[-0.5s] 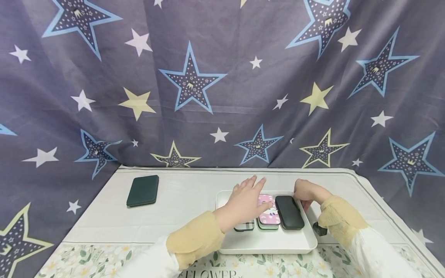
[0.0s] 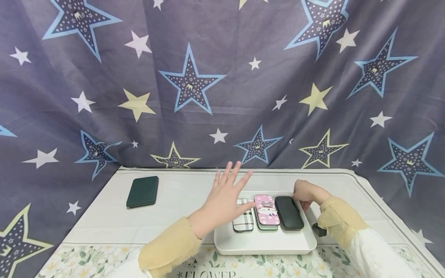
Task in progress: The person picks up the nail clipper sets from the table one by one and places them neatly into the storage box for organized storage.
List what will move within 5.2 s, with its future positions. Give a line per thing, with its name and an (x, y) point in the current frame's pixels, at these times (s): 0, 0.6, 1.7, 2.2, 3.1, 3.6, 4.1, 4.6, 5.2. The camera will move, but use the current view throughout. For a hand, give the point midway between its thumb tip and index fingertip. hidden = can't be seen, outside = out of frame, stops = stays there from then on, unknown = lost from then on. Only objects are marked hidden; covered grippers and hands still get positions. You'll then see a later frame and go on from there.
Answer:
left hand: (248, 185) (200, 179) (145, 177) (135, 186) (138, 189) (136, 185) (135, 185) (131, 187) (136, 184)

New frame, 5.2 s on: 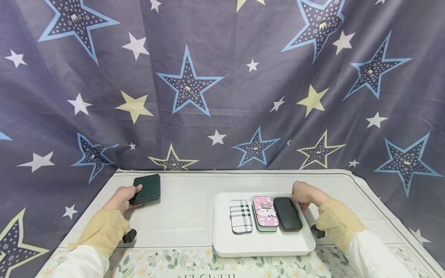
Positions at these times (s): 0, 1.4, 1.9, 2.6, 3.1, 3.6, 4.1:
dark green nail clipper case: (146, 189) (186, 169) (206, 172) (231, 185) (237, 195) (241, 206) (242, 209)
left hand: (134, 187) (175, 167) (194, 172) (218, 185) (226, 195) (230, 204) (229, 208)

